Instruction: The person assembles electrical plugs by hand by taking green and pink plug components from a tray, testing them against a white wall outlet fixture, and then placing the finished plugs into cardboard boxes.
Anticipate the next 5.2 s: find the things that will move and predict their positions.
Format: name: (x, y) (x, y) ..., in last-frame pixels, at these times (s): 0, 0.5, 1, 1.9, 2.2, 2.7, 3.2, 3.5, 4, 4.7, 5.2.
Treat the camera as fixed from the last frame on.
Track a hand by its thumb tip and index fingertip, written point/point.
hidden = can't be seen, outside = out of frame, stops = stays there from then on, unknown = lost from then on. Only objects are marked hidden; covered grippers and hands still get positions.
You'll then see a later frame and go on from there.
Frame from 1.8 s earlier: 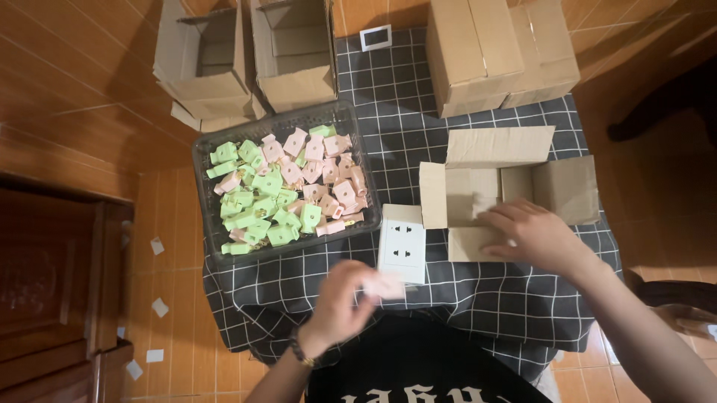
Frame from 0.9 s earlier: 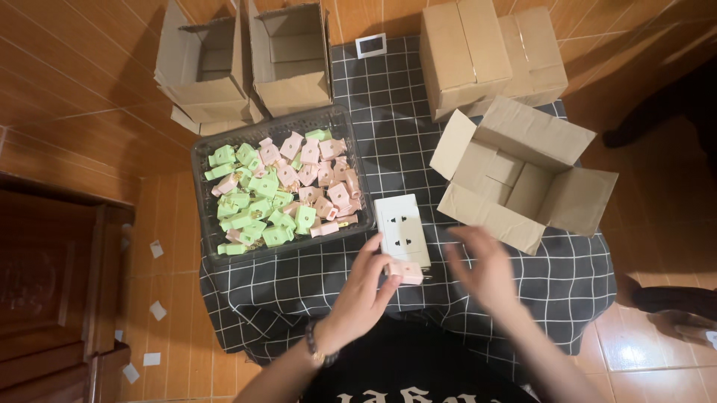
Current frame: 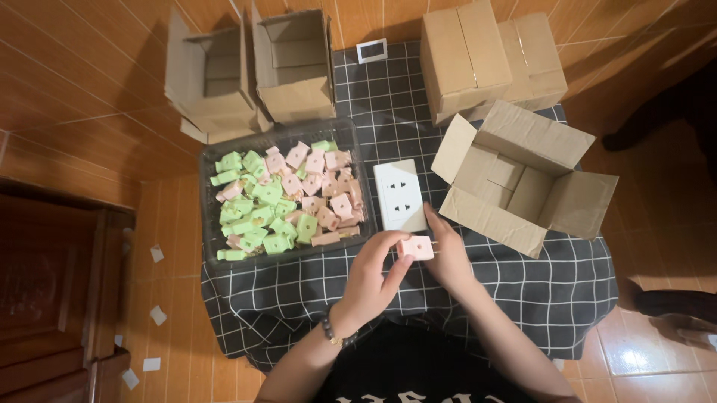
pink electrical plug: (417, 249) (451, 197) (423, 148) (412, 151) (431, 155) (438, 164) (420, 169) (425, 165) (421, 152) (421, 157) (421, 148)
left hand: (413, 257)/(410, 238) (424, 204)/(419, 187) (401, 149)/(400, 114) (408, 143)/(409, 108) (412, 157)/(426, 118) (427, 166)/(438, 122) (428, 152)/(409, 141) (405, 162)/(399, 133) (395, 166)/(389, 139) (394, 153)/(390, 132) (403, 172)/(385, 130)
right hand: (412, 242)/(426, 203) (457, 242)/(485, 175) (438, 175)/(446, 142) (413, 183)/(420, 148) (411, 184)/(449, 141) (405, 171)/(460, 160) (413, 182)/(412, 159) (455, 171)/(444, 143) (434, 174)/(444, 128) (442, 174)/(448, 154) (431, 169)/(437, 120)

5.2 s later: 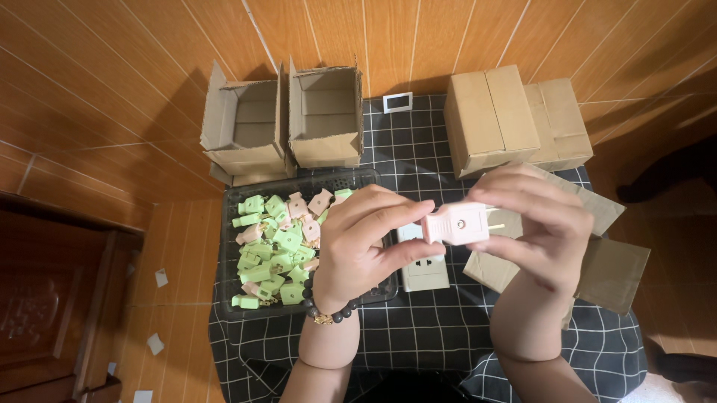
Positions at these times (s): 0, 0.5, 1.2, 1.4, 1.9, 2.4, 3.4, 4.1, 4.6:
pink electrical plug: (459, 224) (458, 217) (455, 241) (465, 252) (462, 227) (466, 228) (468, 254) (427, 205) (424, 209)
left hand: (441, 248)/(426, 207) (441, 234)/(434, 205) (465, 263)/(455, 233) (462, 269)/(453, 243) (429, 239)/(431, 222) (441, 252)/(436, 218) (449, 266)/(454, 225) (419, 226)/(417, 224) (417, 227)/(410, 233)
right hand: (467, 243)/(475, 196) (465, 232)/(475, 192) (464, 245)/(440, 207) (472, 247)/(432, 221) (482, 246)/(468, 200) (483, 243)/(476, 218) (503, 284)/(491, 225) (397, 300)/(397, 276) (402, 295)/(399, 273)

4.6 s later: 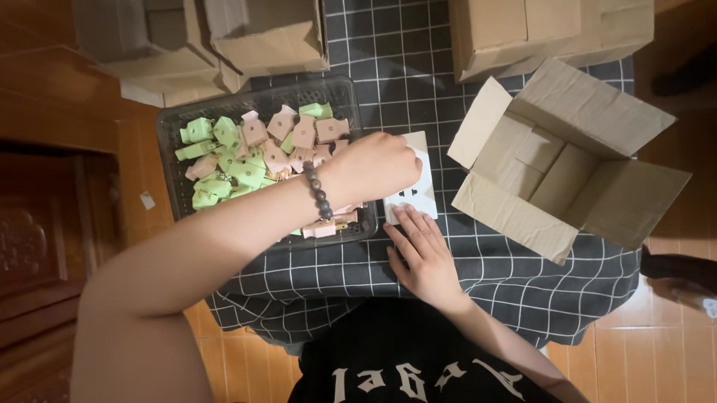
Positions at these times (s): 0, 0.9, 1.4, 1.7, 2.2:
pink electrical plug: (414, 150) (406, 163) (412, 194) hidden hidden
left hand: (406, 169)/(397, 177) (411, 173)/(412, 158) (404, 198)/(423, 187) (411, 200)/(416, 190) (430, 193)/(420, 202)

